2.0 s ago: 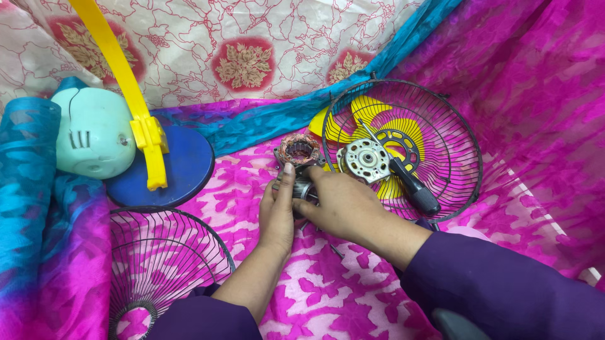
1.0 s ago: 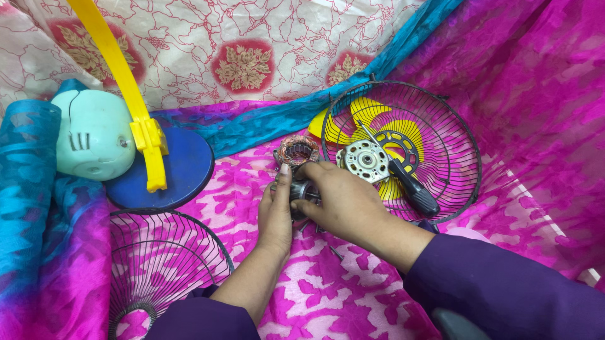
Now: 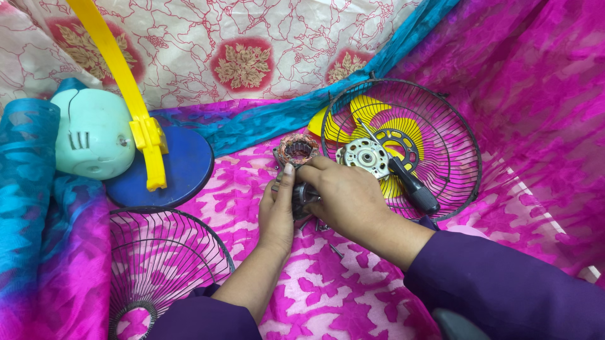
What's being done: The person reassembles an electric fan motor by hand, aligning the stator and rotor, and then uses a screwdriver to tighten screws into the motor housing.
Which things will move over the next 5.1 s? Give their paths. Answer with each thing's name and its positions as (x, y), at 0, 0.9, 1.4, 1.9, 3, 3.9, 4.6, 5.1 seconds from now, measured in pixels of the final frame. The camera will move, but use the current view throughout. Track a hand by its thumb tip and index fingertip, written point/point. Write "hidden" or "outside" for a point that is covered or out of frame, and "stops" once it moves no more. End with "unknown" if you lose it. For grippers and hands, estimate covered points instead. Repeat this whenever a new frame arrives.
chrome rear motor end cover: (296, 199) (295, 194) (285, 186) (291, 185) (300, 195) (297, 195) stops
left hand: (286, 170)/(297, 175) (284, 170)/(295, 176) (295, 175)/(294, 180) (283, 171)/(290, 175) (276, 167)/(300, 177) (272, 171)/(300, 179) stops
right hand: (311, 208)/(301, 179) (307, 212)/(319, 186) (307, 213)/(319, 188) (299, 215)/(297, 177) (298, 168)/(305, 173) (294, 190)/(309, 184) (303, 169)/(311, 175) (307, 197)/(304, 186)

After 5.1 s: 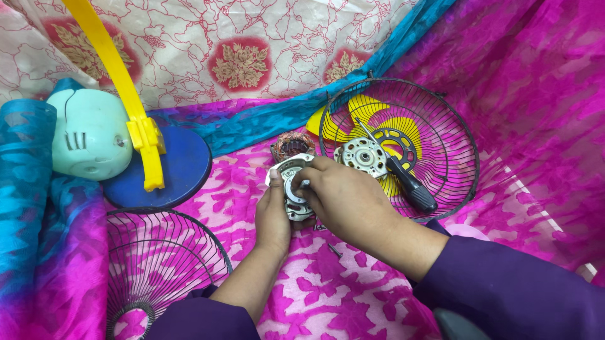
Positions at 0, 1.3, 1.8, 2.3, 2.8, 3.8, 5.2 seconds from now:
motor rotor with steel shaft: (298, 188) (305, 190) (304, 192) (311, 196) (307, 204) (312, 199) (299, 190)
chrome rear motor end cover: (294, 191) (300, 192) (297, 184) (302, 196) (303, 202) (305, 203) (300, 198)
left hand: (272, 171)/(299, 179) (277, 170)/(298, 170) (271, 169)/(295, 176) (290, 174)/(303, 190) (292, 174)/(306, 183) (293, 175)/(306, 185) (281, 172)/(300, 180)
right hand: (305, 195)/(302, 185) (295, 173)/(304, 186) (283, 215)/(302, 171) (303, 225)/(313, 177) (311, 233)/(310, 187) (320, 211)/(308, 178) (301, 180)/(291, 172)

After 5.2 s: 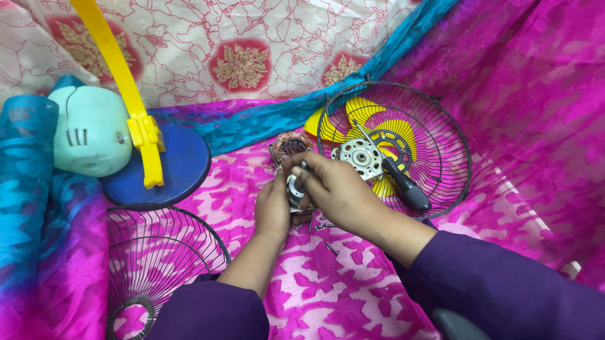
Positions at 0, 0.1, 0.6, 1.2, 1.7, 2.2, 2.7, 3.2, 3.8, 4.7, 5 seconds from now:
motor rotor with steel shaft: (297, 185) (297, 185) (295, 192) (292, 202) (284, 211) (291, 208) (295, 209) (300, 193) hidden hidden hidden
chrome rear motor end cover: (297, 194) (297, 194) (300, 197) (292, 204) (287, 216) (293, 216) (290, 218) (289, 196) (287, 153) (266, 142) (278, 140)
left hand: (279, 168)/(297, 176) (283, 169)/(298, 179) (287, 173)/(283, 187) (295, 228)/(291, 178) (299, 247)/(294, 178) (306, 247)/(290, 177) (303, 256)/(292, 181) (308, 236)/(282, 157) (316, 196)/(276, 112) (300, 176)/(252, 109) (303, 177)/(264, 107)
right hand: (299, 175)/(290, 168) (295, 173)/(298, 175) (294, 177)/(293, 174) (292, 177)/(292, 185) (265, 209)/(279, 191) (276, 190)/(285, 185) (292, 229)/(295, 199) (293, 205)/(302, 186) (307, 120)/(275, 137) (321, 160)/(336, 154) (286, 178)/(294, 134)

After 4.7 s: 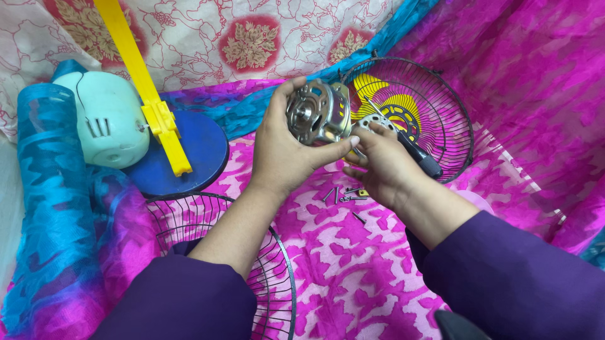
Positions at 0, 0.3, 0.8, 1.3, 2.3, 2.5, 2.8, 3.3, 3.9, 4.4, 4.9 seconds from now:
chrome rear motor end cover: (318, 112) (325, 111) (330, 114) (334, 116) (335, 119) (334, 120) (329, 121) (309, 174) (317, 186) (315, 182) (322, 179)
left hand: (355, 143)/(300, 81) (359, 144)/(312, 78) (363, 146)/(313, 81) (362, 155)/(323, 73) (362, 157)/(326, 73) (363, 159)/(326, 74) (355, 151)/(313, 95) (300, 147)/(303, 156) (316, 172)/(306, 148) (313, 170)/(302, 158) (320, 178)/(312, 161)
right hand: (355, 129)/(364, 123) (330, 147)/(336, 104) (327, 149)/(323, 120) (336, 149)/(336, 115) (333, 152)/(333, 118) (335, 156)/(335, 119) (334, 155)/(333, 115) (328, 153)/(321, 149) (316, 158)/(308, 145) (309, 155)/(295, 126) (325, 155)/(305, 127)

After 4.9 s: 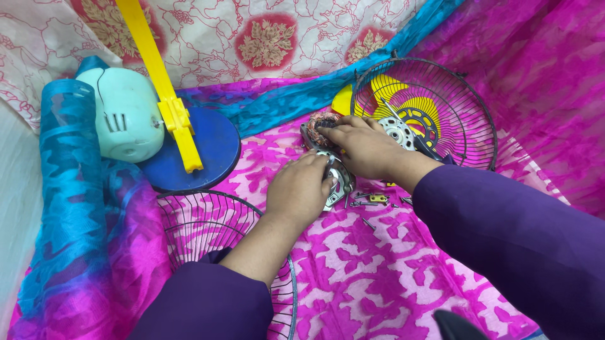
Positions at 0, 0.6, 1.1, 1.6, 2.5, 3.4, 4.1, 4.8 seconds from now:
motor rotor with steel shaft: (326, 173) (327, 176) (310, 159) (314, 166) (322, 132) (347, 147) (330, 162) (331, 158)
chrome rear motor end cover: (335, 182) (336, 181) (321, 170) (323, 172) (310, 175) (306, 171) (308, 184) (309, 185)
copper-wound stator: (322, 130) (322, 128) (359, 84) (353, 96) (319, 154) (331, 152) (322, 166) (321, 166)
left hand: (333, 181)/(325, 164) (332, 195)/(321, 160) (320, 178)/(312, 148) (323, 173)/(314, 148) (322, 200)/(284, 126) (321, 198)/(302, 141) (318, 212)/(295, 149) (318, 214)/(298, 140)
right hand: (338, 158)/(318, 129) (332, 128)/(331, 116) (397, 63)/(355, 59) (350, 98)/(359, 87) (322, 165)/(325, 143) (323, 175)/(346, 133) (313, 192)/(327, 146) (321, 199)/(331, 135)

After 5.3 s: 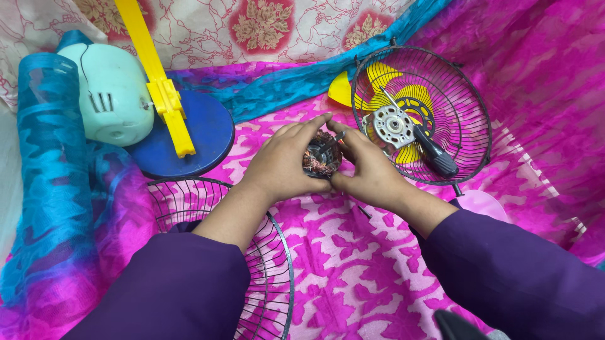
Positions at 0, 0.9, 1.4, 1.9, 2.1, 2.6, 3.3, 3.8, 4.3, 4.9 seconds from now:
motor rotor with steel shaft: (324, 151) (316, 127) (305, 89) (308, 89) (314, 94) (341, 92) (329, 123) (323, 136) (321, 137) hidden
chrome rear motor end cover: (319, 173) (320, 163) (337, 137) (328, 144) (331, 141) (349, 133) (330, 160) (324, 166) (326, 168) (320, 160)
copper-wound stator: (321, 156) (323, 145) (327, 112) (327, 112) (331, 110) (346, 102) (334, 141) (324, 149) (327, 151) (318, 150)
perforated front motor end cover: (391, 126) (391, 126) (391, 126) (391, 126) (391, 126) (391, 126) (391, 126) (391, 123) (380, 91) (334, 111)
left hand: (330, 190)/(327, 113) (318, 123)/(316, 119) (300, 80)/(315, 87) (305, 78)/(314, 91) (311, 79)/(320, 89) (346, 88)/(344, 76) (331, 120)/(326, 115) (331, 136)/(322, 127) (332, 137)/(322, 130) (338, 168)/(298, 115)
right hand: (333, 178)/(331, 120) (363, 140)/(351, 121) (363, 108)/(326, 117) (353, 123)/(328, 113) (358, 120)/(326, 117) (377, 109)/(334, 99) (354, 137)/(343, 132) (379, 147)/(401, 110) (368, 105)/(385, 78) (324, 138)/(346, 94)

